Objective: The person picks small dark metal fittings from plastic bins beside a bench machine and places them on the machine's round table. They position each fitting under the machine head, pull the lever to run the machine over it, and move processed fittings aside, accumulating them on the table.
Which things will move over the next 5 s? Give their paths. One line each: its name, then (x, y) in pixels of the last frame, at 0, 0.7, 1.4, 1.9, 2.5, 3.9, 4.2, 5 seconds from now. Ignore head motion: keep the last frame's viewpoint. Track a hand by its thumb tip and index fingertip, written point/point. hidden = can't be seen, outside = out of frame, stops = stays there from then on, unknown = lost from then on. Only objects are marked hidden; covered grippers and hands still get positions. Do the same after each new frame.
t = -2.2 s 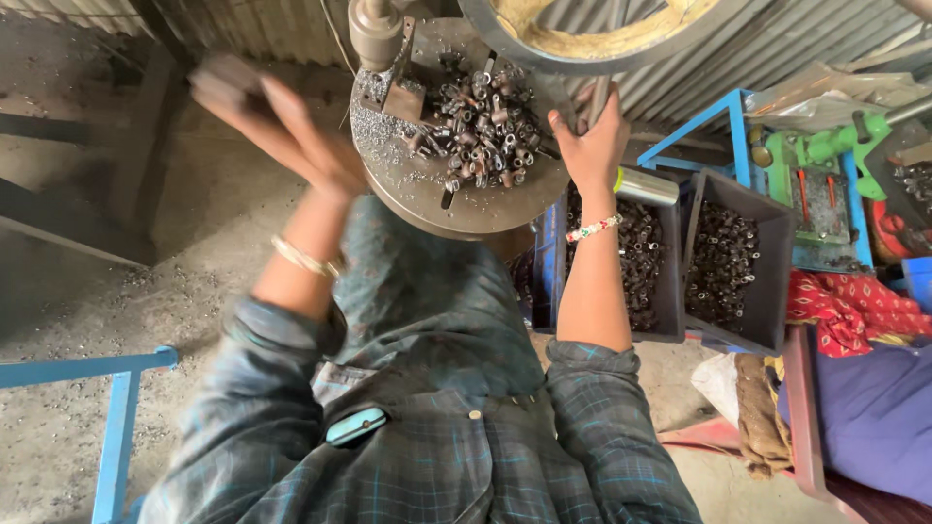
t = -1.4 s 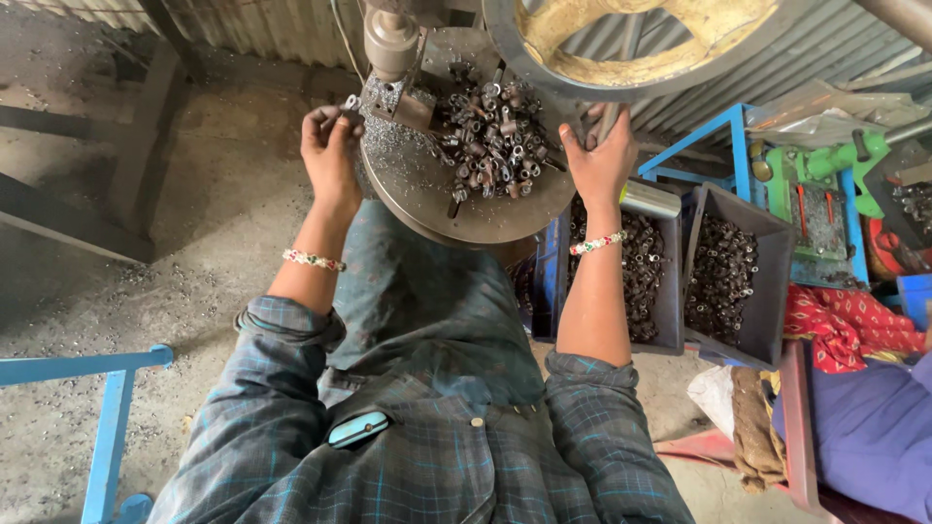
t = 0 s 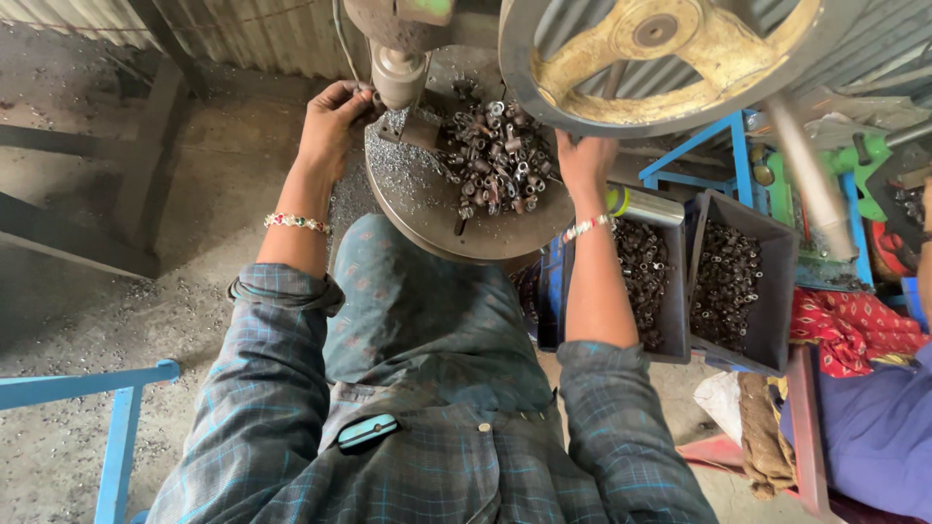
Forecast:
steel feed lever: (612, 84) (721, 181) (614, 137) (702, 200) (615, 147) (613, 131) (614, 132) (612, 143)
handful of dark metal fittings: (367, 105) (369, 109) (366, 111) (374, 118) (271, 115) (418, 195) (402, 194) (367, 111)
left hand: (367, 92)/(370, 92) (364, 91)/(369, 89) (368, 82)/(368, 98) (374, 89)/(375, 102) (245, 96)/(252, 99) (442, 192)/(426, 184) (384, 175)/(405, 174) (367, 95)/(376, 99)
right hand: (558, 119)/(586, 98) (562, 73)/(607, 49) (561, 165)/(607, 149) (561, 63)/(610, 35) (568, 169)/(614, 148) (567, 161)/(609, 147) stops

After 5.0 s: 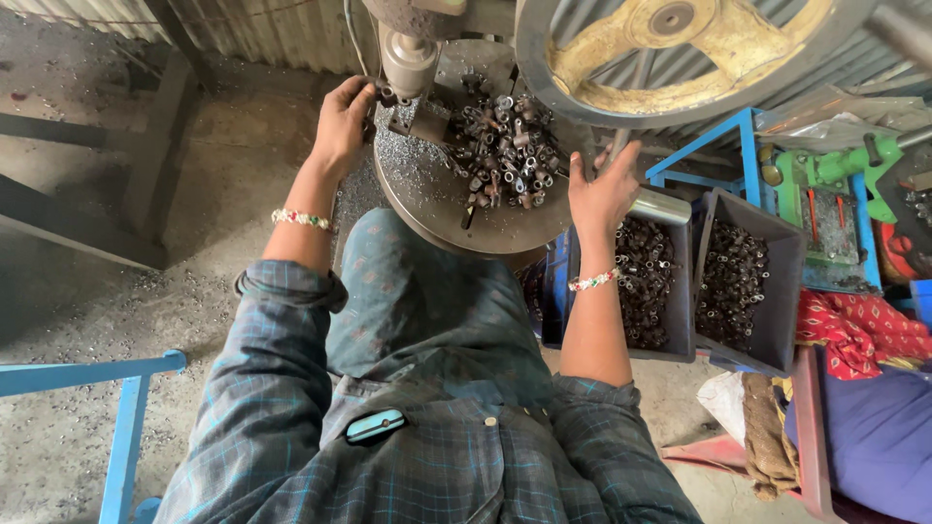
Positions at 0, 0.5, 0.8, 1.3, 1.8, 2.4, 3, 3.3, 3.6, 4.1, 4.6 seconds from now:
steel feed lever: (620, 140) (677, 188) (767, 181) (618, 140) (753, 193) (619, 90) (631, 144) (624, 144) (625, 143) stops
handful of dark metal fittings: (376, 105) (374, 99) (371, 98) (370, 96) (377, 107) (372, 94) (329, 54) (303, 130) (435, 163) (442, 166) (350, 133)
left hand: (376, 89)/(385, 93) (379, 93)/(381, 97) (361, 85)/(364, 84) (368, 79)/(362, 102) (379, 89)/(375, 105) (376, 72)/(371, 85) (300, 16)/(301, 48) (291, 93)/(301, 97) (454, 178)/(441, 151) (456, 195)/(444, 165) (363, 128)/(356, 120)
right hand: (575, 156)/(622, 143) (573, 21)/outside (554, 102)/(585, 71) (567, 162)/(611, 150) (554, 94)/(616, 57) (564, 113)/(593, 110) (583, 173)/(614, 175) (579, 161)/(607, 168) (582, 160)/(608, 165) stops

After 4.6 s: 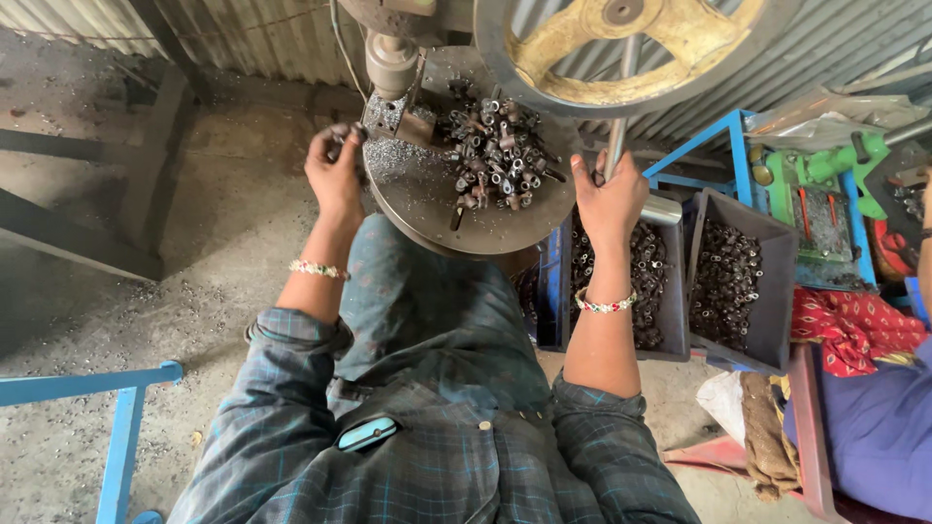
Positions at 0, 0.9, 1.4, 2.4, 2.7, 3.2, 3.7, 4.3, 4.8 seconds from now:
steel feed lever: (616, 138) (615, 142) (687, 196) (609, 138) (612, 94) (675, 191) (611, 141) stops
handful of dark metal fittings: (341, 140) (365, 100) (367, 108) (370, 104) (373, 112) (370, 111) (364, 100) (337, 66) (343, 186)
left hand: (354, 134)/(346, 127) (365, 92)/(374, 91) (368, 101)/(370, 103) (362, 85)/(357, 112) (373, 93)/(368, 114) (375, 88)/(374, 104) (359, 76)/(356, 99) (314, 33)/(310, 58) (339, 140)/(345, 150)
right hand: (573, 158)/(600, 164) (571, 159)/(599, 158) (563, 46)/(598, 21) (559, 162)/(612, 137) (553, 131)/(591, 106) (566, 45)/(611, 17) (567, 169)/(618, 148) stops

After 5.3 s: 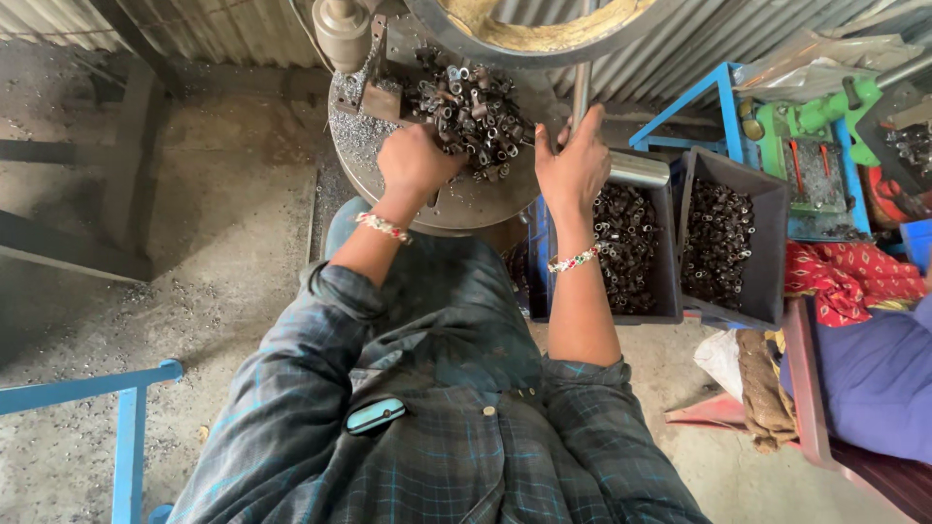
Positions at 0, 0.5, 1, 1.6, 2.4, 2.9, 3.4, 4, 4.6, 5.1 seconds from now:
steel feed lever: (581, 93) (584, 92) (593, 96) (593, 104) (656, 154) (588, 109) (585, 102) (594, 59) (598, 51) (586, 57)
handful of dark metal fittings: (441, 143) (411, 161) (322, 89) (319, 84) (334, 84) (285, 76) (329, 87) (330, 83) (330, 84) (339, 89)
left hand: (462, 162)/(437, 150) (421, 136)/(427, 139) (327, 79)/(324, 73) (323, 82)/(318, 69) (338, 81)/(341, 83) (274, 50)/(274, 69) (314, 67)/(320, 91) (321, 62)/(320, 90) (323, 65)/(322, 79) (334, 63)/(336, 82)
right hand: (540, 128)/(582, 114) (542, 129)/(586, 112) (548, 128)/(589, 117) (545, 130)/(594, 115) outside (540, 130)/(586, 108) (537, 131)/(595, 99) (535, 128)/(578, 109) (537, 127)/(582, 99) (529, 96)/(575, 70)

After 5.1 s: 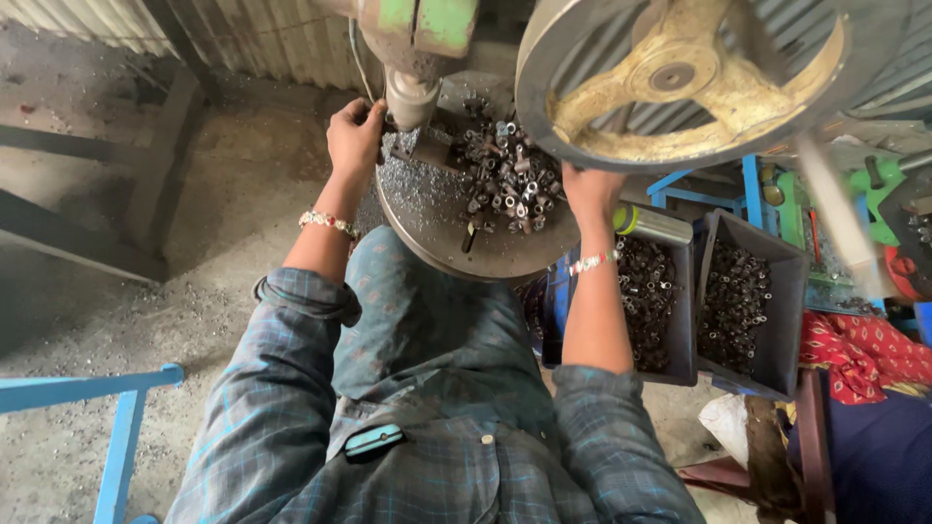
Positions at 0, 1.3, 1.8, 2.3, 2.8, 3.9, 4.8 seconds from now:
steel feed lever: (623, 119) (604, 180) (580, 139) (562, 118) (576, 131) (613, 155) (602, 151)
handful of dark metal fittings: (382, 125) (250, 110) (432, 344) (639, 302) hidden hidden hidden
handful of dark metal fittings: hidden hidden hidden hidden hidden (417, 227) (349, 125)
left hand: (381, 101)/(379, 118) (206, 51)/(234, 70) (440, 323)/(436, 318) (624, 294)/(623, 283) (489, 321)/(496, 315) (430, 229)/(415, 213) (345, 114)/(347, 105)
right hand: (564, 149)/(612, 130) (568, 196)/(621, 181) (532, 191)/(572, 172) (516, 189)/(580, 148) (536, 183)/(584, 166) (567, 181)/(605, 177) (558, 182)/(607, 164)

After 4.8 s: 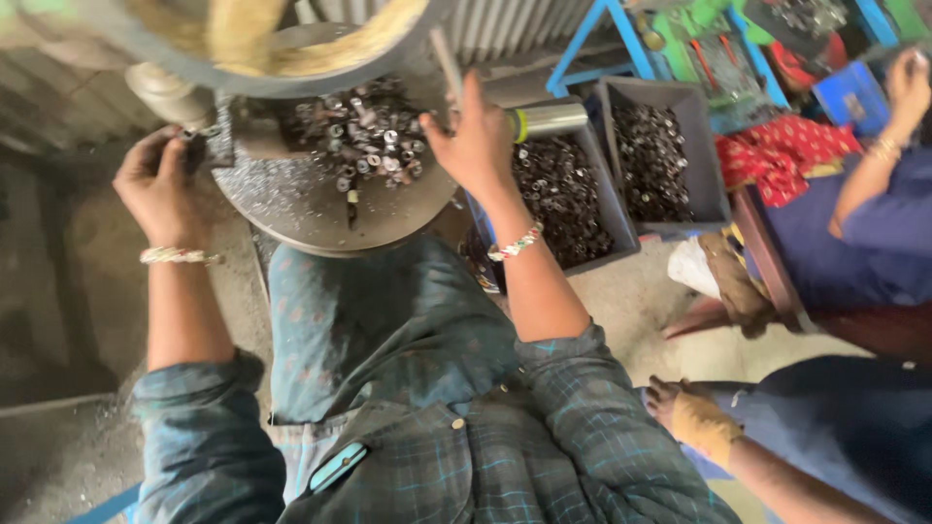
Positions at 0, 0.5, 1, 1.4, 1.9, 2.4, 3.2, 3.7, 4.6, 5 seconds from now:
steel feed lever: (449, 65) (425, 51) (546, 123) (460, 30) (453, 22) (576, 118) (475, 72) (474, 82) (471, 70) (475, 72)
handful of dark metal fittings: (189, 150) (180, 152) (208, 153) (174, 153) (219, 152) (222, 153) (212, 142) (214, 209) (220, 198) (182, 140)
left hand: (177, 140)/(174, 130) (170, 128)/(171, 125) (195, 135)/(197, 130) (137, 127)/(152, 153) (196, 116)/(202, 139) (207, 122)/(213, 139) (180, 102)/(189, 122) (203, 183)/(216, 186) (229, 188)/(220, 187) (183, 131)/(177, 136)
right hand: (423, 116)/(459, 76) (387, 69)/(434, 6) outside (432, 108)/(462, 85) (425, 104)/(457, 74) (377, 2)/outside (443, 113)/(485, 68) (441, 109)/(484, 68) stops

